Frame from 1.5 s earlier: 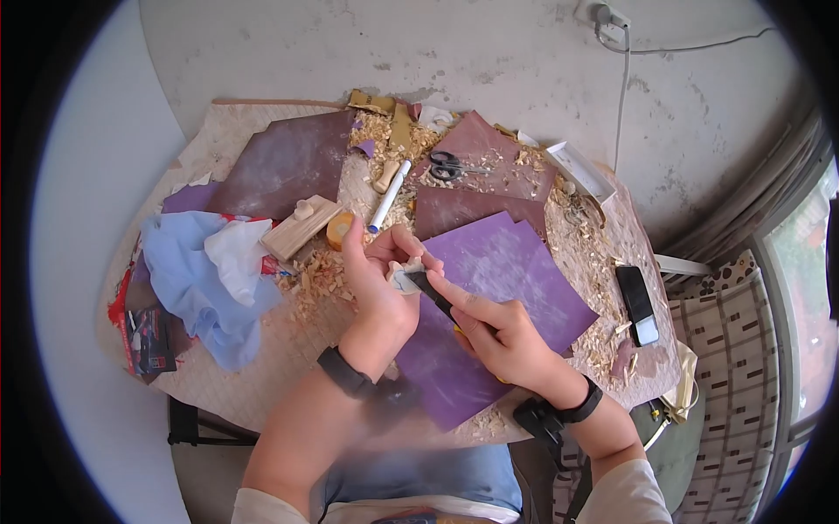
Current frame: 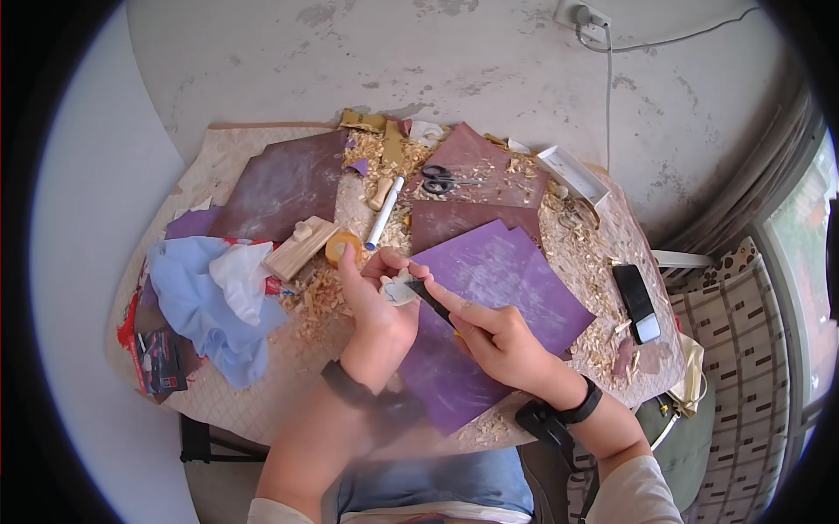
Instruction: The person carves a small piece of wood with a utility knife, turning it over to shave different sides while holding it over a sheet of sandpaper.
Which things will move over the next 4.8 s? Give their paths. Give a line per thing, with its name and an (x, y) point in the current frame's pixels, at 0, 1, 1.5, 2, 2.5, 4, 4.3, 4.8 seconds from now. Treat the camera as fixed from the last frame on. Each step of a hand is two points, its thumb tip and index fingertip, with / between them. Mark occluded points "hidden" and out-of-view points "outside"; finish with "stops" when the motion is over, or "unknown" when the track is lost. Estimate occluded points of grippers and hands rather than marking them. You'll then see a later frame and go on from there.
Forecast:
small round wood piece: (399, 290) (394, 267) (410, 244) (429, 239) (440, 264) stops
black and yellow utility knife: (450, 320) (492, 305) (495, 301) (490, 302) (500, 294) (495, 295) stops
left hand: (341, 245)/(391, 264) (393, 239)/(385, 235) (410, 237)/(397, 206) (441, 265)/(437, 209) (478, 289)/(462, 246) (489, 291)/(461, 254) (483, 291)/(460, 254) (483, 288)/(462, 253)
right hand: (459, 325)/(432, 283) (494, 282)/(482, 242) (495, 281)/(486, 235) (486, 287)/(467, 245) (493, 284)/(470, 249) (497, 298)/(471, 257) stops

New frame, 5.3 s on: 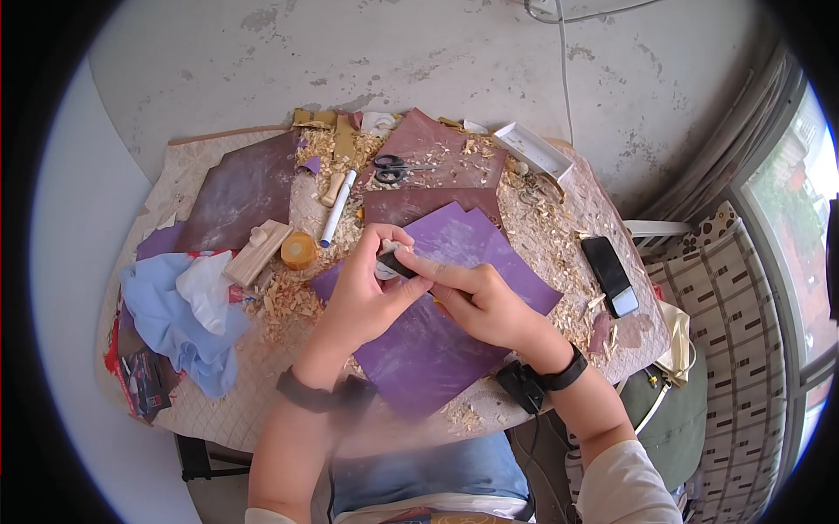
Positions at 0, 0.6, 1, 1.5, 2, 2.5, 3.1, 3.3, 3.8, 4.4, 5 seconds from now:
left hand: (430, 280)/(411, 245) (429, 273)/(403, 237) (425, 271)/(403, 239) (424, 274)/(404, 238) (421, 273)/(406, 241) (422, 269)/(406, 238) (418, 267)/(404, 237) (422, 268)/(404, 239) (422, 270)/(404, 236) (421, 270)/(405, 240) (426, 276)/(417, 257)

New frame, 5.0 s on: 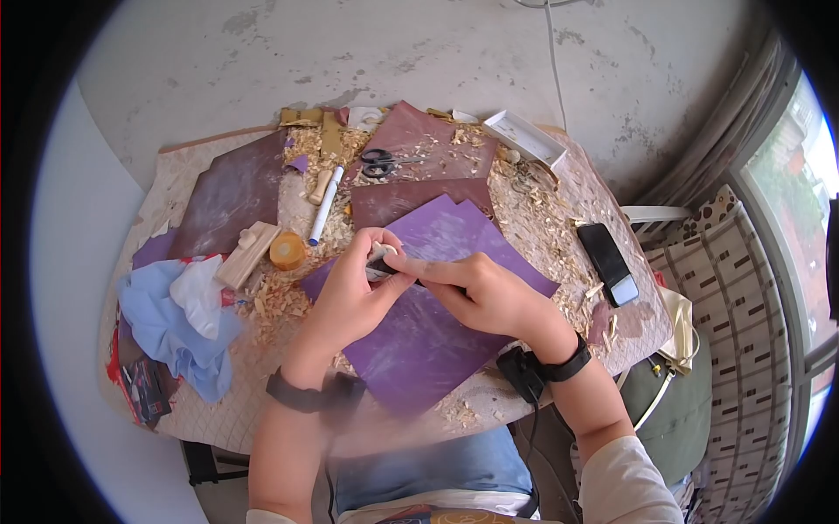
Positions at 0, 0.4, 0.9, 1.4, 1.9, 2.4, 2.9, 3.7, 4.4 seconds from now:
small round wood piece: (380, 259) (362, 236) (359, 220) (350, 233) (355, 236) (354, 236) (358, 239) (359, 242) (357, 246)
black and yellow utility knife: (433, 279) (439, 266) (444, 247) (432, 254) stops
left hand: (412, 271)/(402, 251) (382, 242)/(373, 218) (356, 221)/(360, 194) (357, 241)/(352, 207) (387, 253)/(371, 209) (386, 252)/(369, 210) (388, 251)/(372, 216) stops
right hand: (441, 291)/(397, 258) (448, 275)/(408, 238) (449, 256)/(420, 207) (441, 264)/(404, 230) (432, 274)/(398, 252) (430, 281)/(395, 251) (430, 279)/(396, 248) (438, 281)/(402, 252) (431, 279)/(398, 251)

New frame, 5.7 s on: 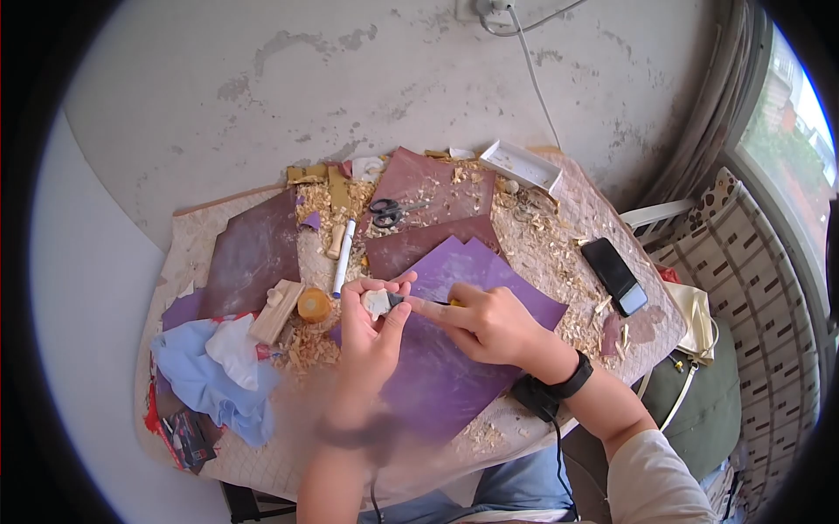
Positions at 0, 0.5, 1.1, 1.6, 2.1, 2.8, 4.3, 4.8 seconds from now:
small round wood piece: (376, 303) (377, 303) (373, 302) (361, 289) (380, 293) (384, 299) (391, 303) (390, 304)
black and yellow utility knife: (448, 304) (446, 303) (447, 305) (459, 280) (445, 305) stops
left hand: (408, 306)/(386, 282) (406, 304)/(386, 285) (402, 304)/(385, 283) (366, 284)/(366, 269) (419, 309)/(386, 271) (414, 307)/(393, 277) (410, 308)/(401, 286) (411, 306)/(400, 284)
right hand: (446, 322)/(413, 305) (452, 324)/(413, 305) (449, 327)/(412, 304) (454, 303)/(429, 264) (447, 325)/(414, 305) (444, 328)/(418, 309) stops

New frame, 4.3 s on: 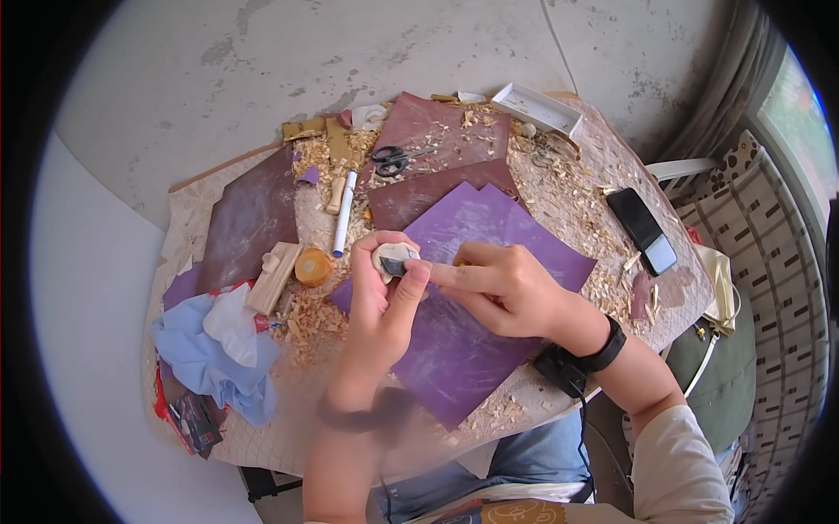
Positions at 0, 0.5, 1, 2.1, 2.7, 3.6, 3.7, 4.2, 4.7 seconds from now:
small round wood piece: (393, 259) (392, 261) (390, 264) (389, 257) (407, 299) (412, 310) stops
black and yellow utility knife: (458, 269) (457, 268) (459, 264) (484, 236) (471, 288) (477, 295) stops
left hand: (416, 265)/(405, 238) (417, 263)/(403, 237) (415, 264)/(408, 238) (357, 235)/(396, 225) (372, 237)/(422, 288) (348, 260)/(422, 299) (348, 264)/(423, 299) stops
right hand: (456, 292)/(422, 275) (455, 292)/(422, 273) (455, 285)/(422, 265) (479, 243)/(467, 207) (433, 331)/(480, 292) (429, 331)/(493, 303) (430, 336)/(493, 306) (428, 342)/(493, 307) (426, 335)/(491, 303)

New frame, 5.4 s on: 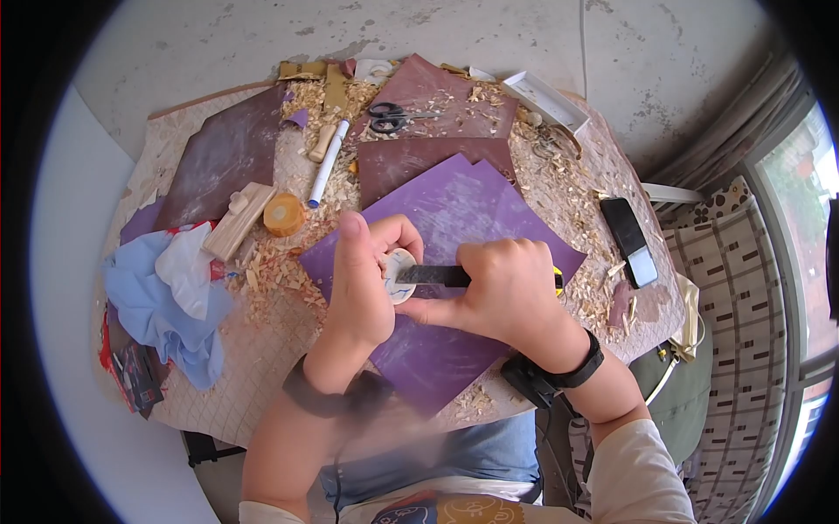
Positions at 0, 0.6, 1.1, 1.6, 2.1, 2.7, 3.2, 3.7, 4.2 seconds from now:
small round wood piece: (399, 275) (404, 277) (410, 279) (409, 285) (412, 293) (413, 296) (413, 299) stops
left hand: (343, 203)/(404, 270) (353, 201)/(408, 275) (360, 205)/(411, 279) (365, 198)/(411, 282) (376, 201)/(408, 290) (376, 199)/(408, 293) (372, 201)/(412, 297) stops
right hand: (407, 310)/(484, 287) (409, 318)/(481, 290) (405, 326)/(475, 293) (401, 323)/(475, 293) (405, 330)/(475, 289) (402, 329)/(469, 288) (402, 338)/(464, 291) (404, 340)/(454, 288) (406, 340)/(451, 286)

